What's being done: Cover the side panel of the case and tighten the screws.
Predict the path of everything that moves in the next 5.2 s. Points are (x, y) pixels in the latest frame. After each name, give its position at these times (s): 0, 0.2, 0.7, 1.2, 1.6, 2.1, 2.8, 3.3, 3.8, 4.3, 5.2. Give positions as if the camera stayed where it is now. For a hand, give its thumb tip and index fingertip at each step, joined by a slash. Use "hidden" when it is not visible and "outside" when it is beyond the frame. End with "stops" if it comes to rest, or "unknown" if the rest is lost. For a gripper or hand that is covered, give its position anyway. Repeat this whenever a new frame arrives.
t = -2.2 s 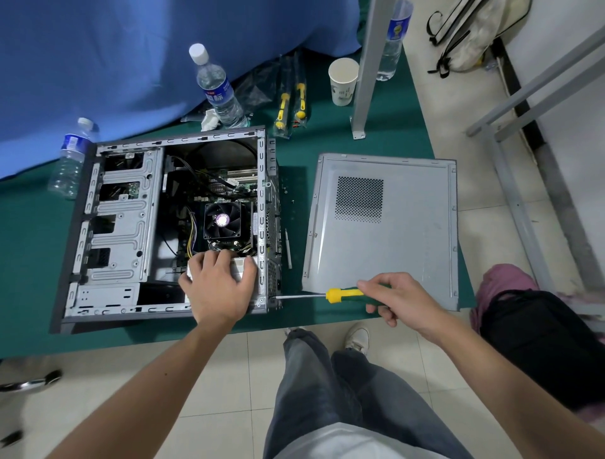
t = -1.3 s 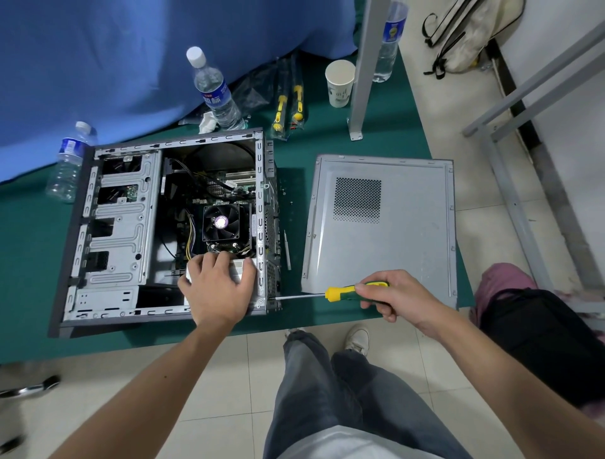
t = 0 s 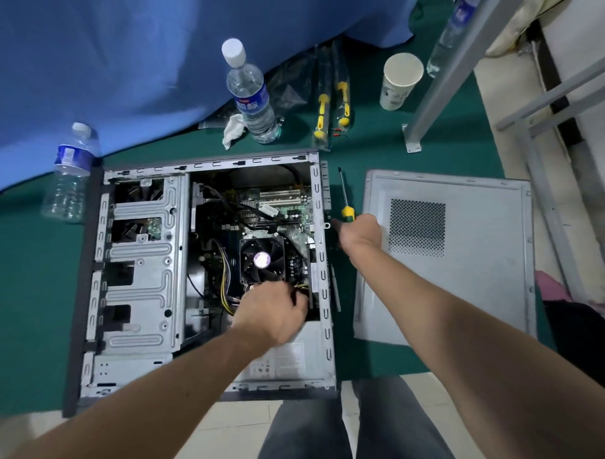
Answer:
yellow and green screwdriver: (348, 212) (345, 214) (384, 271) (480, 352) (519, 405) (528, 429) (536, 429) outside (526, 394) (455, 341) (402, 320)
small screw: hidden hidden hidden hidden hidden (431, 398) (434, 425) (413, 426) (411, 365) hidden hidden
left hand: (300, 286)/(288, 311) (300, 285)/(288, 307) (295, 283)/(289, 303) (413, 358)/(422, 346) (486, 431)/(493, 429) (437, 422)/(439, 420) (429, 428)/(436, 435) (404, 420)/(413, 437) (405, 368)/(405, 366) (367, 321)/(379, 320) (331, 305)/(342, 308)
right hand: (339, 223)/(345, 229) (354, 229)/(347, 232) (359, 280)/(359, 283) (443, 366)/(442, 371) (483, 415)/(473, 428) (510, 432)/outside (542, 443)/(574, 453) outside (569, 417)/(572, 406) (483, 347)/(491, 336) (418, 320)/(424, 315)

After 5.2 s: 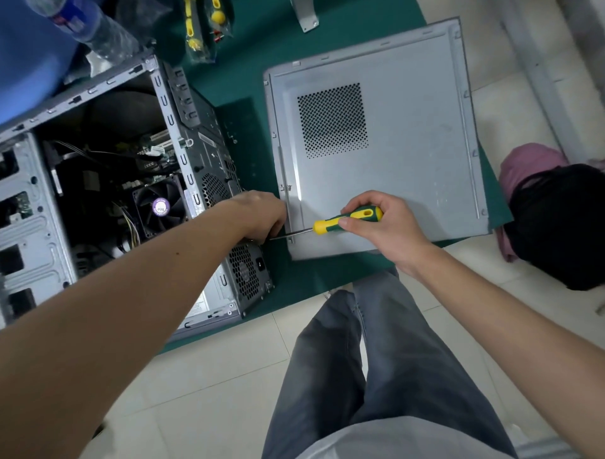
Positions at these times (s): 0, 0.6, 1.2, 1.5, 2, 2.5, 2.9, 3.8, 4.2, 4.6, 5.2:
left hand: (257, 235)/(272, 235) (257, 233)/(270, 238) (239, 223)/(249, 202) (222, 244)/(199, 210) (216, 243)/(190, 204) stops
right hand: (339, 223)/(345, 215) (339, 226)/(344, 220) (333, 210)/(341, 217) (337, 207)/(344, 213) (337, 216)/(345, 226) (335, 222)/(339, 217) (340, 215)/(341, 212) (337, 202)/(346, 215) (339, 207)/(345, 219) (336, 195)/(343, 206) (334, 199)/(341, 209)

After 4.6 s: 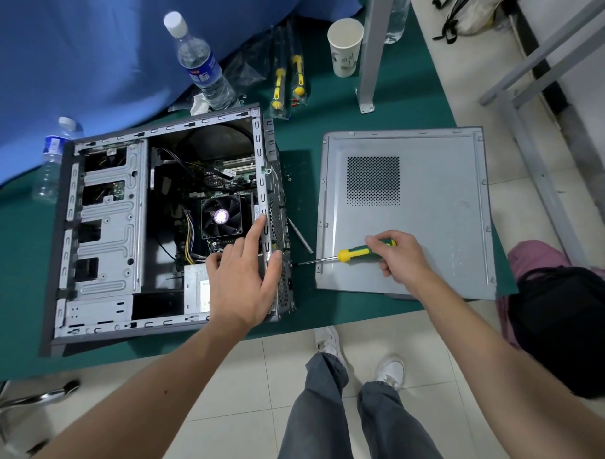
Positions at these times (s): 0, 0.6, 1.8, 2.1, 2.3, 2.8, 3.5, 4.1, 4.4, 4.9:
right hand: (368, 237)/(372, 248) (366, 241)/(370, 250) (367, 253)/(369, 247) (364, 247)/(370, 254) (366, 246)/(368, 243) (367, 242)/(370, 251) (361, 242)/(366, 255) (362, 251)/(366, 253) (361, 250)/(365, 259) (362, 255)/(366, 264)

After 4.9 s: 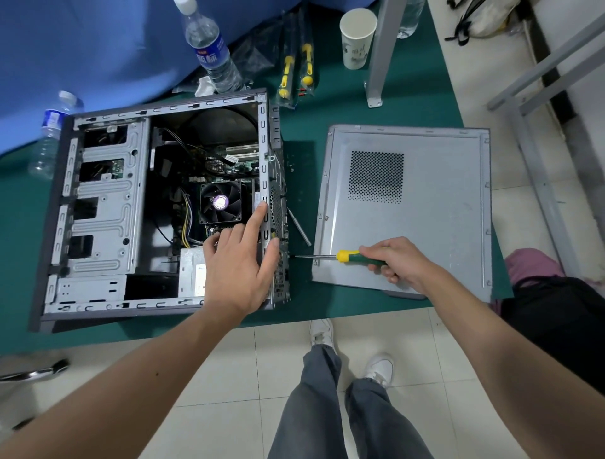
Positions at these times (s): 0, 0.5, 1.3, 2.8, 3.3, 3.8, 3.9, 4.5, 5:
yellow and green screwdriver: (343, 256) (353, 231) (328, 202) (439, 253) (443, 242) (409, 231) (400, 230) (421, 242) (421, 244)
small screw: hidden hidden hidden hidden hidden (362, 259) (344, 247) (277, 195) (277, 204)
left hand: (270, 237)/(260, 204) (270, 237)/(260, 204) (270, 238)/(260, 205) (372, 286)/(386, 275) (365, 281)/(386, 269) (347, 271)/(363, 263) (333, 256)/(344, 247) (274, 215)/(276, 200) (273, 214)/(272, 198)
right hand: (360, 250)/(363, 259) (361, 256)/(353, 259) (329, 218)/(334, 226) (376, 274)/(377, 278) (379, 276)/(376, 284) (368, 269)/(367, 277) (372, 259)/(377, 276) (410, 246)/(464, 267) (417, 248)/(464, 264)

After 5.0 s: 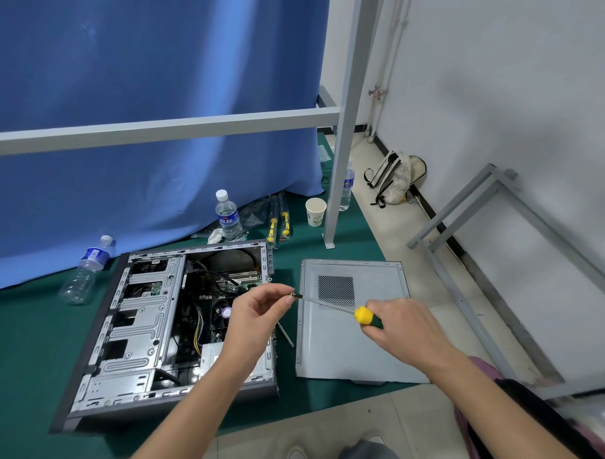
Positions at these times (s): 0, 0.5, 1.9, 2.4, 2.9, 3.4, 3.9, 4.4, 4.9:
yellow and green screwdriver: (360, 314) (362, 318) (339, 339) (328, 345) (323, 345) (322, 340) (319, 340) (319, 342) (319, 345)
left hand: (291, 300)/(293, 291) (290, 308)/(297, 303) (289, 340)/(290, 341) (281, 346)/(281, 349) (276, 344)/(275, 347) (272, 302)/(267, 298) (264, 323)/(252, 321) stops
right hand: (358, 316)/(380, 322) (366, 318)/(380, 319) (357, 336)/(359, 337) (346, 344)/(346, 344) (339, 350)/(340, 344) (337, 331)/(336, 339) (335, 336)/(339, 336) (335, 335)/(339, 341) (335, 336)/(337, 350)

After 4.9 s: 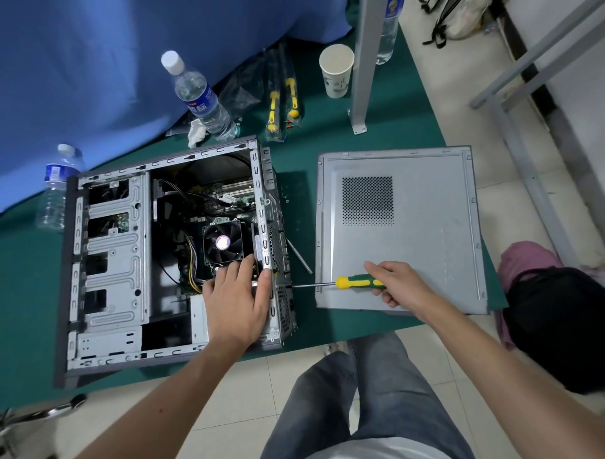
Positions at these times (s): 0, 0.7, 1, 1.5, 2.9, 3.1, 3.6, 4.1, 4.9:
yellow and green screwdriver: (342, 282) (342, 280) (343, 285) (340, 261) (302, 256) stops
gray metal case side panel: (398, 227) (398, 227) (398, 227) (398, 227) (397, 231) (396, 230) (410, 230) (423, 221) (458, 171)
left hand: (263, 269)/(253, 261) (264, 269)/(252, 261) (264, 269)/(253, 261) (264, 268)/(254, 260) (264, 269)/(257, 282) (263, 270)/(256, 285) (263, 270)/(256, 286) (284, 279)/(265, 235) (318, 181)/(306, 185)
right hand: (364, 266)/(367, 281) (365, 270)/(367, 273) (365, 273)/(366, 283) (345, 277)/(343, 281) (342, 292)/(350, 279) (349, 311)/(355, 300) (396, 310)/(380, 308) (412, 299)/(400, 297) (430, 190)/(478, 171)

